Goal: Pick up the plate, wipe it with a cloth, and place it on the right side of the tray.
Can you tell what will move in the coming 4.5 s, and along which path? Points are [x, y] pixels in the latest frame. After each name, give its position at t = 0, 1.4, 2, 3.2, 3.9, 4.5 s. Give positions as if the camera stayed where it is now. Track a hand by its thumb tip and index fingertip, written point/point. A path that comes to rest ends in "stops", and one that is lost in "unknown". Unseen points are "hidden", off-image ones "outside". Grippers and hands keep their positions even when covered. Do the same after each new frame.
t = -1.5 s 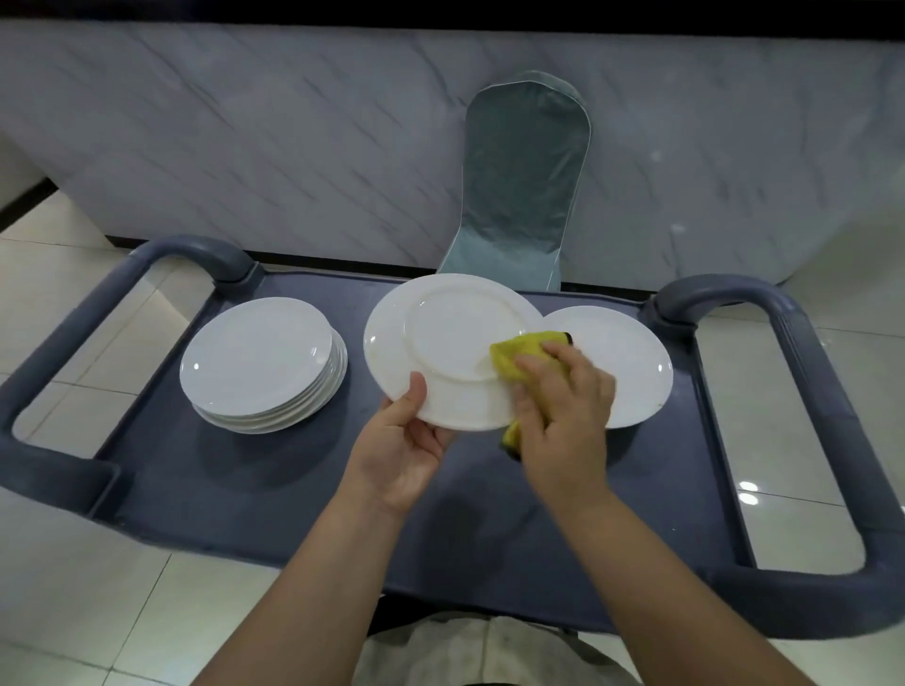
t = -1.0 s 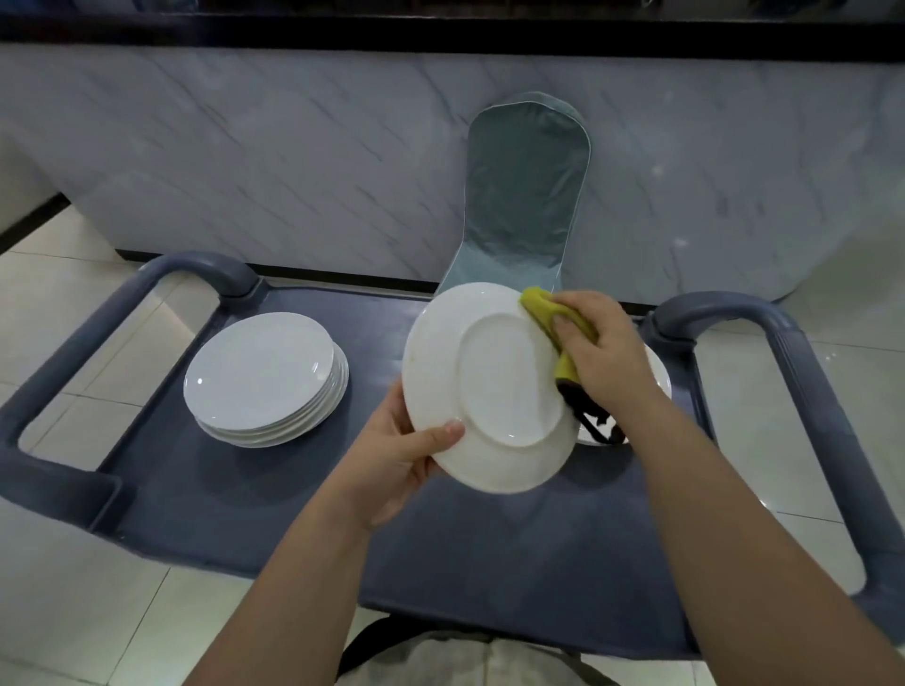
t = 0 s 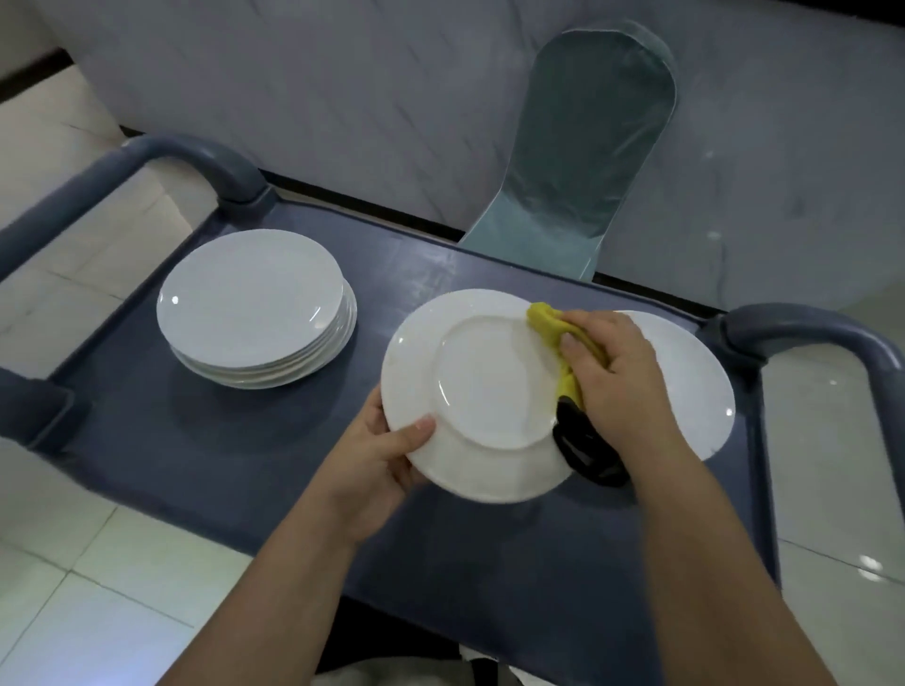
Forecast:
white round plate: [484, 395] [390, 342] [391, 338] [401, 366] [395, 313] [391, 393]
yellow cloth with black trim: [566, 354] [479, 353] [418, 319] [465, 303] [446, 371] [390, 276]
left hand: [432, 425]/[428, 370] [351, 378]/[377, 324] [365, 376]/[385, 322] [364, 382]/[388, 330] [356, 332]/[376, 297] [367, 399]/[400, 341]
right hand: [563, 332]/[550, 309] [489, 381]/[473, 345] [422, 354]/[410, 317] [471, 299]/[456, 275] [447, 411]/[434, 368] [407, 301]/[385, 277]

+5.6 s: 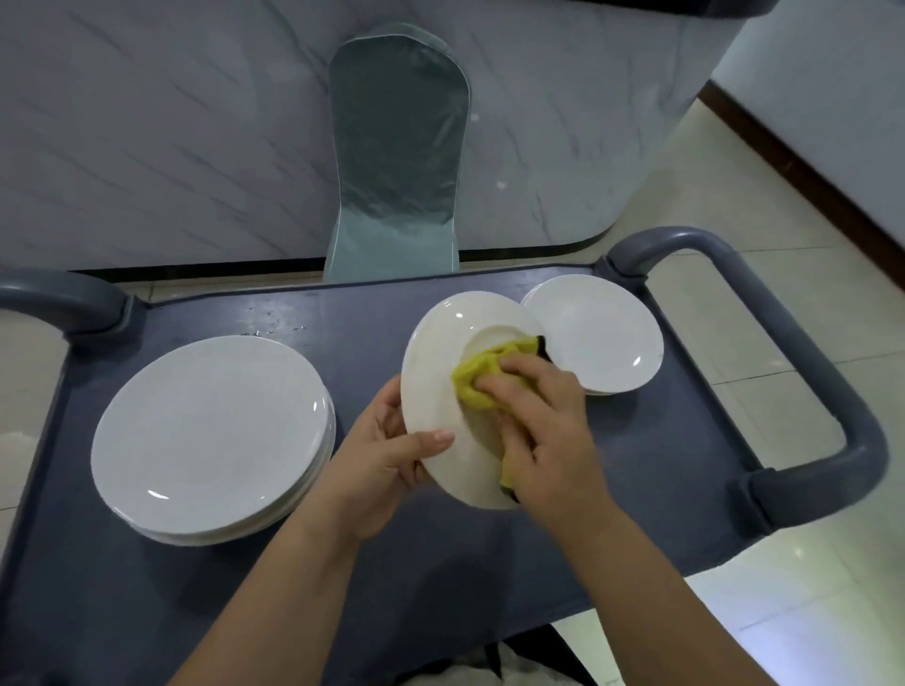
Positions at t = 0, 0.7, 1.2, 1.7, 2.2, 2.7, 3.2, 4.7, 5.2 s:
white round plate: [477, 399] [497, 356] [625, 280] [597, 328] stops
white round plate: [209, 434] [209, 434] [209, 434] [209, 434] [209, 434] [209, 434] [227, 427] [151, 423] [385, 385]
yellow cloth with black trim: [492, 376] [585, 438] [712, 388] [729, 387] [598, 308] [365, 393] [352, 404] [380, 377] [342, 427]
left hand: [454, 442]/[448, 375] [472, 369]/[465, 327] [605, 315]/[641, 290] [568, 383]/[607, 352] [497, 297]/[488, 307] [167, 486]/[148, 538] [173, 503]/[197, 543] [12, 408]/outside [341, 467]/[331, 395]
right hand: [503, 404]/[483, 374] [609, 438]/[585, 414] [720, 370]/[702, 350] [737, 372]/[727, 352] [603, 298]/[585, 279] [360, 372]/[332, 365] [342, 387]/[317, 383] [384, 368]/[355, 352] [350, 445]/[314, 394]

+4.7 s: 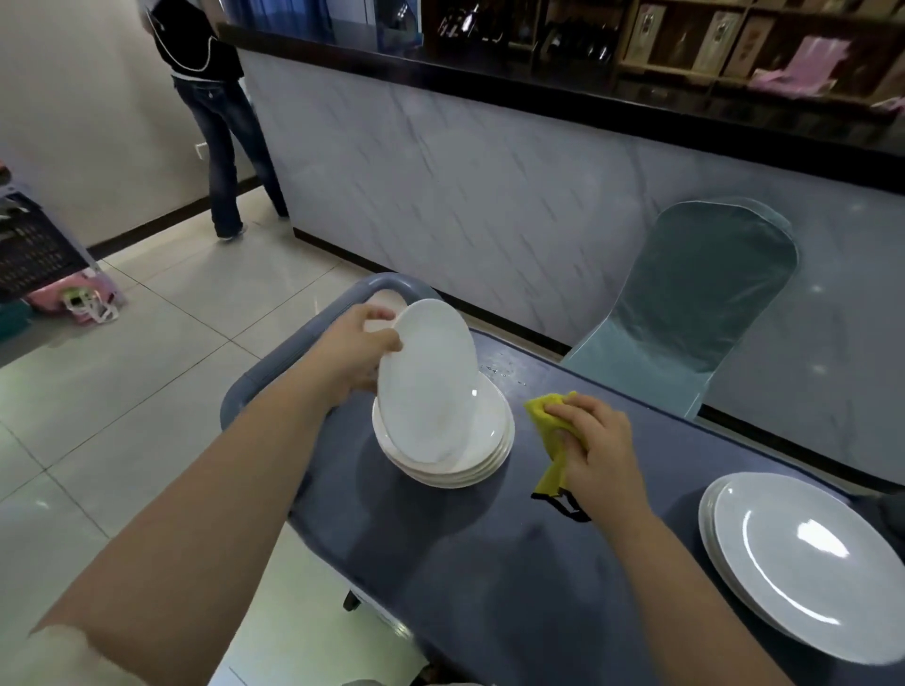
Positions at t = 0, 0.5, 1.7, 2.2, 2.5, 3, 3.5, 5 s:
white round plate: [427, 382] [555, 449] [581, 458] [558, 485] [573, 459] [572, 472] [586, 476] [628, 437]
yellow cloth with black trim: [554, 438] [513, 448] [667, 523] [610, 461] [660, 487] [653, 515] [659, 535] [687, 543]
left hand: [397, 341]/[398, 318] [496, 474]/[518, 429] [544, 421]/[567, 400] [578, 431]/[559, 435] [554, 374]/[537, 389] [563, 383]/[555, 395] [530, 402]/[530, 420] [545, 371]/[546, 406]
right hand: [561, 435]/[548, 412] [511, 461]/[510, 419] [677, 540]/[682, 499] [579, 466]/[617, 417] [629, 460]/[672, 444] [627, 480]/[667, 468] [642, 494]/[682, 485] [683, 499]/[735, 493]

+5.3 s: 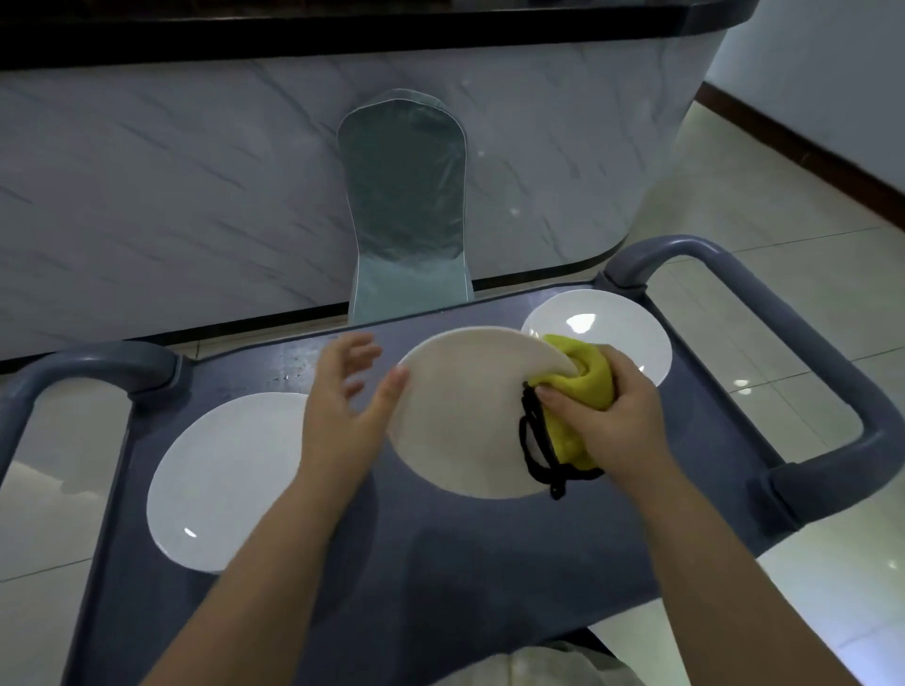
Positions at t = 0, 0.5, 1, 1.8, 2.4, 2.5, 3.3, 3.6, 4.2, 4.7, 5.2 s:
white round plate: [481, 412] [447, 422] [456, 431] [473, 398] [434, 356] [428, 355] [444, 378] [455, 398] [469, 413] [471, 420] [445, 416]
yellow cloth with black trim: [571, 396] [537, 445] [548, 439] [554, 388] [521, 386] [522, 377] [547, 363] [401, 333] [568, 436] [553, 407] [497, 357]
left hand: [404, 361]/[382, 341] [373, 360]/[376, 385] [416, 357]/[419, 371] [384, 392]/[439, 422] [434, 399]/[427, 359] [424, 397]/[417, 357] [417, 444]/[429, 391] [446, 452]/[440, 386] [447, 446]/[445, 403] [462, 478]/[456, 414] [431, 482]/[426, 415]
right hand: [533, 388]/[557, 357] [508, 418]/[534, 386] [510, 430]/[531, 388] [524, 392]/[540, 370] [518, 380]/[512, 352] [522, 362]/[515, 336] [540, 359]/[533, 326] [422, 357]/[388, 346] [550, 413]/[531, 384] [538, 380]/[523, 359] [509, 365]/[488, 344]

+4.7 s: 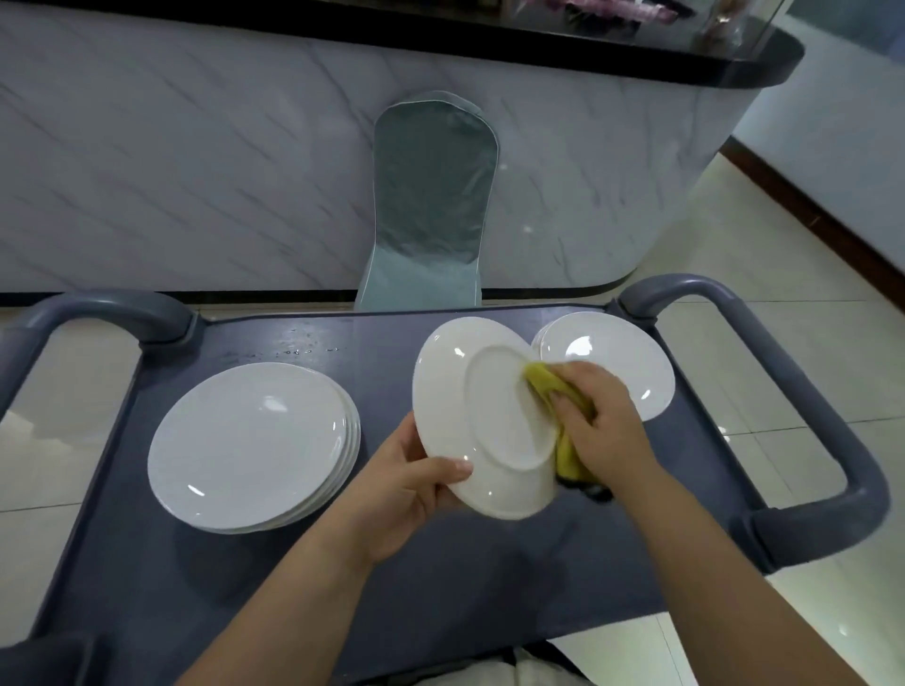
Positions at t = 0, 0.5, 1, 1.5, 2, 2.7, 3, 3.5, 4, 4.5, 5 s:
white round plate: [486, 417] [463, 408] [455, 421] [447, 432] [412, 391] [460, 411] [447, 398] [445, 407] [438, 394] [514, 430] [568, 417]
yellow cloth with black trim: [563, 417] [517, 362] [511, 384] [426, 360] [433, 436] [535, 424] [487, 442] [406, 398] [509, 452] [559, 401] [579, 385]
left hand: [472, 471]/[471, 409] [442, 470]/[442, 406] [428, 477]/[427, 408] [413, 467]/[412, 399] [405, 414]/[394, 376] [438, 467]/[437, 394] [433, 453]/[423, 378] [426, 451]/[429, 379] [431, 429]/[419, 381] [481, 468]/[487, 401] [557, 449]/[550, 387]
right hand: [552, 390]/[540, 368] [527, 371]/[510, 347] [518, 392]/[500, 374] [411, 339]/[387, 331] [443, 455]/[418, 431] [542, 424]/[520, 398] [497, 451]/[470, 425] [413, 418]/[390, 413] [508, 431]/[490, 409] [559, 384]/[547, 358] [590, 402]/[574, 376]

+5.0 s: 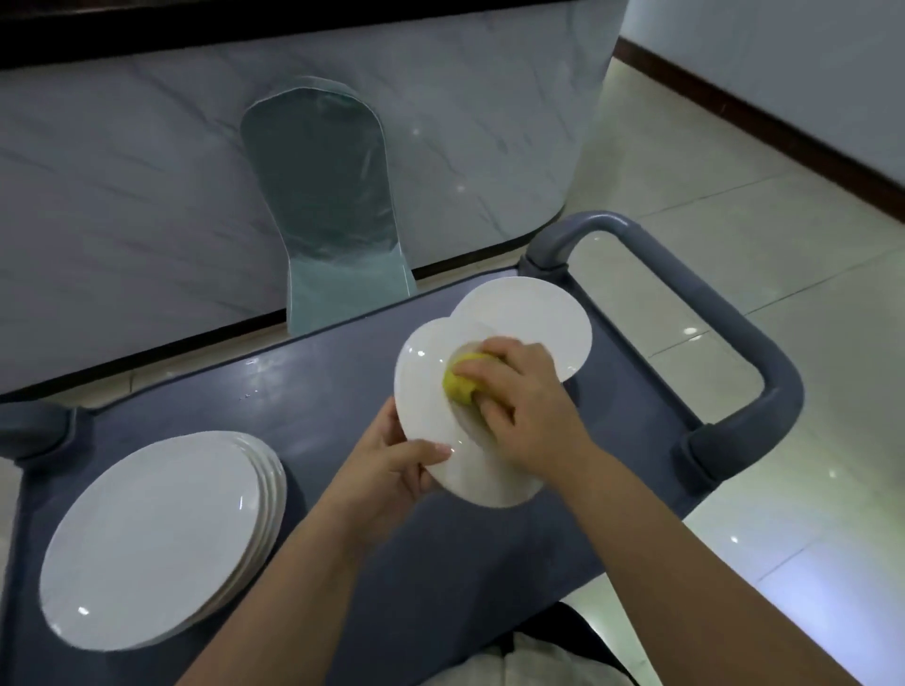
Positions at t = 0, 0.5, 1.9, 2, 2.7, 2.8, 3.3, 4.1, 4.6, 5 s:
white round plate: [472, 412] [548, 291] [522, 332] stops
white round plate: [150, 540] [150, 540] [150, 540] [150, 540] [183, 535] [173, 540] [84, 517] [174, 523] [232, 496] [291, 478]
yellow cloth with black trim: [468, 379] [639, 379] [369, 433] [322, 456] [272, 492] [276, 489] [254, 492] [72, 599] [160, 549] [224, 489]
left hand: [452, 458]/[442, 389] [520, 300]/[532, 272] [202, 483]/[180, 479] [119, 555]/[78, 569] [81, 617]/[50, 675] [52, 624]/[45, 674] outside [85, 643]/[75, 568] [162, 600]/[136, 526] [220, 570]/[207, 498]
right hand: [483, 394]/[461, 371] [632, 363]/[612, 341] [366, 426]/[337, 410] [320, 450]/[288, 438] [264, 480]/[232, 473] [269, 477]/[236, 469] [248, 479]/[212, 468] [74, 629]/[39, 585] [189, 570]/[141, 540] [252, 511]/[210, 479]

